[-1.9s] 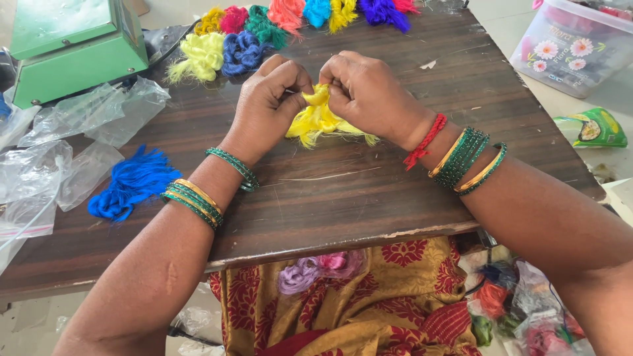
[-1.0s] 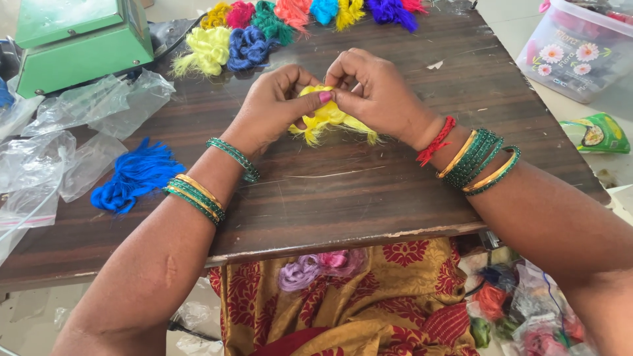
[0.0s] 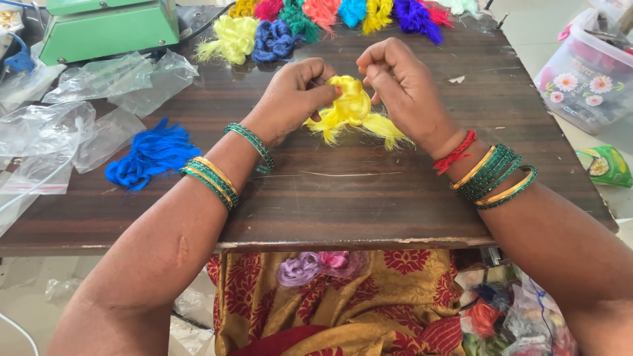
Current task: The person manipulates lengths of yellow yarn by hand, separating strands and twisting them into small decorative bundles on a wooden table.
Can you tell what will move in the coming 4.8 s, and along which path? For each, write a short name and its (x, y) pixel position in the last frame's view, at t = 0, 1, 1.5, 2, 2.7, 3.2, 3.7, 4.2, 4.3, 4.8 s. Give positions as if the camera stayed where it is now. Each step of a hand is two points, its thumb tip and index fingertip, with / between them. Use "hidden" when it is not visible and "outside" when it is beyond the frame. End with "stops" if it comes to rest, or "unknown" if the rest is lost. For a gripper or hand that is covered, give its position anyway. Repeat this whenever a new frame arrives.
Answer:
bright yellow yarn bundle: (350, 106) (355, 83) (357, 104) (345, 113) (360, 88) (374, 80) (361, 102) (349, 110) stops
left hand: (340, 90)/(336, 89) (322, 81)/(317, 70) (322, 77)/(324, 61) (337, 83)/(335, 65) (326, 68)/(341, 73) (319, 112)/(317, 97) (325, 101)/(324, 74) (344, 111)/(332, 73) (345, 110)/(334, 74) (350, 99)/(338, 80)
right hand: (368, 77)/(361, 70) (394, 67)/(386, 58) (418, 77)/(392, 76) (351, 111)/(347, 72) (379, 71)/(370, 61) (431, 51)/(424, 41) (408, 65)/(400, 49) (351, 99)/(342, 91) (349, 100)/(344, 92) (356, 99)/(358, 90)

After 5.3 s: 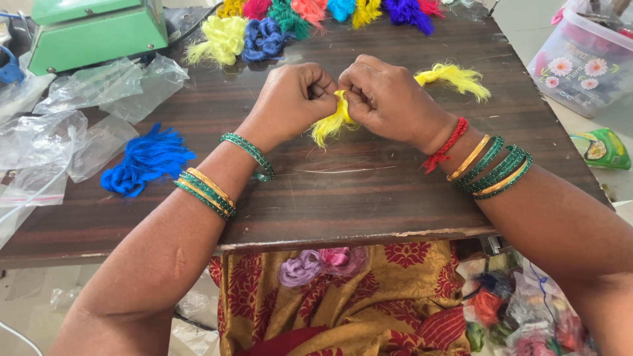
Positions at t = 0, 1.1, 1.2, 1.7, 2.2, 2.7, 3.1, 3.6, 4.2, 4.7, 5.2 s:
bright yellow yarn bundle: (338, 113) (348, 98) (345, 100) (356, 76) (356, 89) (334, 90) (323, 116) (344, 103) (344, 102) (346, 96) (321, 87)
left hand: (332, 100)/(328, 96) (334, 92)/(331, 91) (335, 91)/(331, 91) (332, 78)/(325, 76) (331, 81)/(327, 68) (298, 76)/(284, 66) (301, 115)/(299, 75) (341, 109)/(330, 104) (332, 88)/(328, 92) (328, 80)/(322, 86) (296, 48)/(288, 46)
right hand: (347, 97)/(348, 86) (358, 91)/(347, 75) (352, 93)/(344, 78) (374, 63)/(371, 57) (380, 69)/(370, 55) (368, 106)/(369, 89) (378, 99)/(357, 96) (361, 101)/(350, 95) (359, 100)/(353, 87) (355, 85)/(353, 77) (361, 102)/(349, 100)

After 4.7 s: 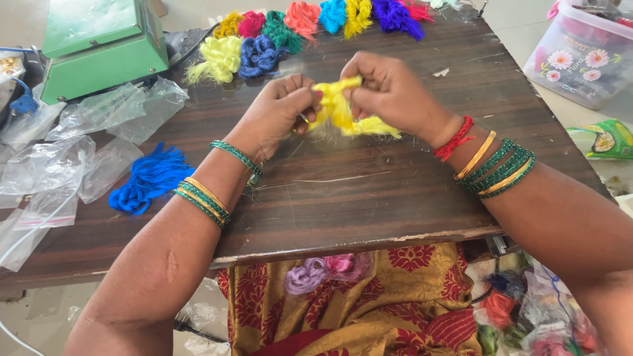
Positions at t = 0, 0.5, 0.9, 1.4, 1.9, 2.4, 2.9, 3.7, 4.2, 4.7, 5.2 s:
bright yellow yarn bundle: (338, 107) (313, 100) (327, 59) (346, 86) (358, 80) (365, 86) (377, 83) (360, 67) (340, 105) (324, 108) (326, 105)
left hand: (320, 92)/(315, 98) (287, 64)/(279, 63) (277, 51)/(267, 50) (308, 75)/(305, 75) (256, 47)/(265, 57) (259, 65)/(260, 68) (278, 78)/(285, 80) (207, 30)/(226, 58) (258, 106)/(244, 91) (251, 101)/(228, 57) (323, 110)/(317, 101)
right hand: (347, 95)/(344, 88) (351, 112)/(341, 111) (384, 54)/(373, 44) (376, 61)/(373, 46) (417, 20)/(397, 34) (467, 13)/(468, 8) (517, 36)/(522, 16) (418, 61)/(402, 64) (458, 46)/(451, 26) (339, 106)/(322, 103) (331, 108)/(328, 102)

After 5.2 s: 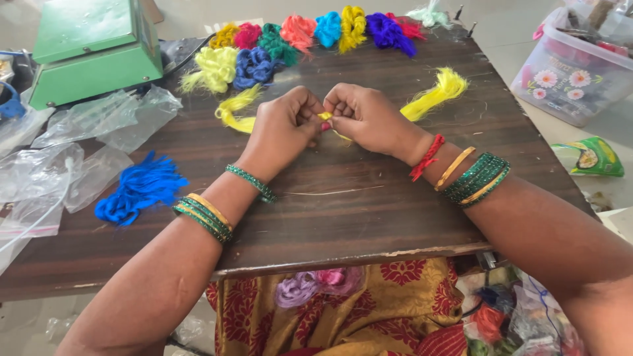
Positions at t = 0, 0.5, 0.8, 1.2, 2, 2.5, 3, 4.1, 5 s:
left hand: (322, 122)/(316, 114) (319, 120)/(313, 123) (319, 123)/(315, 126) (318, 125)/(311, 128) (314, 120)/(312, 123) (317, 113)/(319, 117) (315, 109)/(317, 115) (318, 109)/(316, 112) (318, 115)/(313, 122)
right hand: (330, 121)/(327, 114) (329, 123)/(324, 115) (333, 120)/(327, 115) (330, 123)/(328, 118) (341, 115)/(338, 114) (335, 117)/(331, 109) (339, 113)/(338, 110) (342, 112)/(339, 104) (349, 113)/(342, 103)

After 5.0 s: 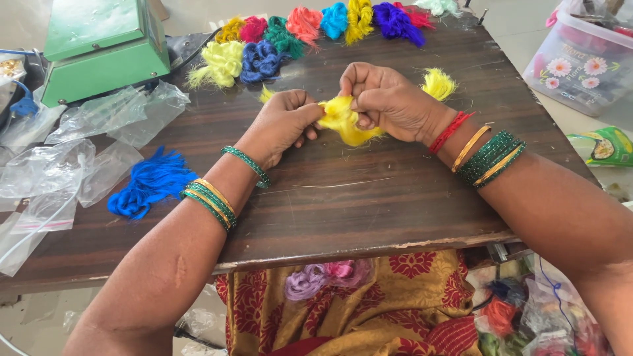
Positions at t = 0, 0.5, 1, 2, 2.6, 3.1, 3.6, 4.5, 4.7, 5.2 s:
bright yellow yarn bundle: (342, 116) (339, 109) (335, 103) (330, 108) (339, 119) (351, 105) (355, 101) (346, 100) (349, 99) (352, 85)
left hand: (323, 108)/(318, 116) (313, 102)/(309, 109) (315, 85)/(312, 85) (311, 79)/(304, 83) (331, 99)/(327, 98) (340, 115)/(334, 113) (338, 126)/(334, 115) (336, 123)/(335, 102) (335, 123)/(332, 101) (321, 117)/(316, 91)
right hand: (354, 106)/(348, 96) (352, 102)/(352, 89) (349, 94)/(349, 87) (365, 112)/(352, 112) (345, 99)/(341, 100) (364, 71)/(358, 67) (374, 54)/(367, 47) (373, 52)/(360, 49) (379, 47)/(371, 44) (390, 48)/(388, 51)

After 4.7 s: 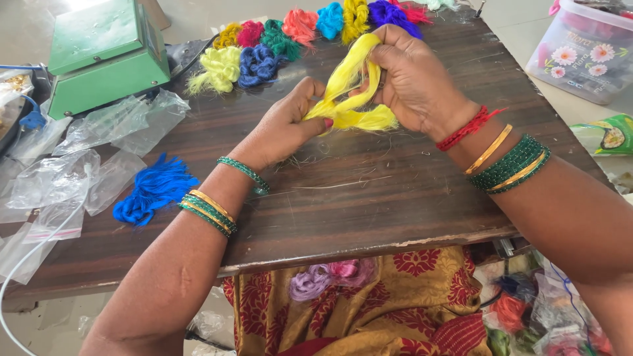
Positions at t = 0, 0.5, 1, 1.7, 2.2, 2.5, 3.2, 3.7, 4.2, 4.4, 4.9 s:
bright yellow yarn bundle: (344, 99) (346, 86) (359, 80) (383, 69) (388, 75) (324, 112) (378, 111) (360, 78) (369, 115) (371, 114) (364, 113)
left hand: (331, 124)/(328, 102) (317, 118)/(311, 93) (309, 115)/(307, 93) (288, 99)/(283, 75) (274, 92)/(267, 92) (303, 102)/(302, 103) (279, 95)/(286, 83) (280, 104)/(290, 83) (248, 131)/(255, 123) (255, 130)/(255, 127) (259, 127)/(256, 128)
right hand: (371, 47)/(363, 44) (382, 47)/(380, 50) (390, 72)/(393, 66) (441, 41)/(440, 44) (501, 46)/(498, 44) (343, 100)/(338, 26) (508, 53)/(509, 3) (398, 87)/(385, 86) (585, 54)/(591, 21) (419, 195)/(399, 139) (452, 184)/(445, 131)

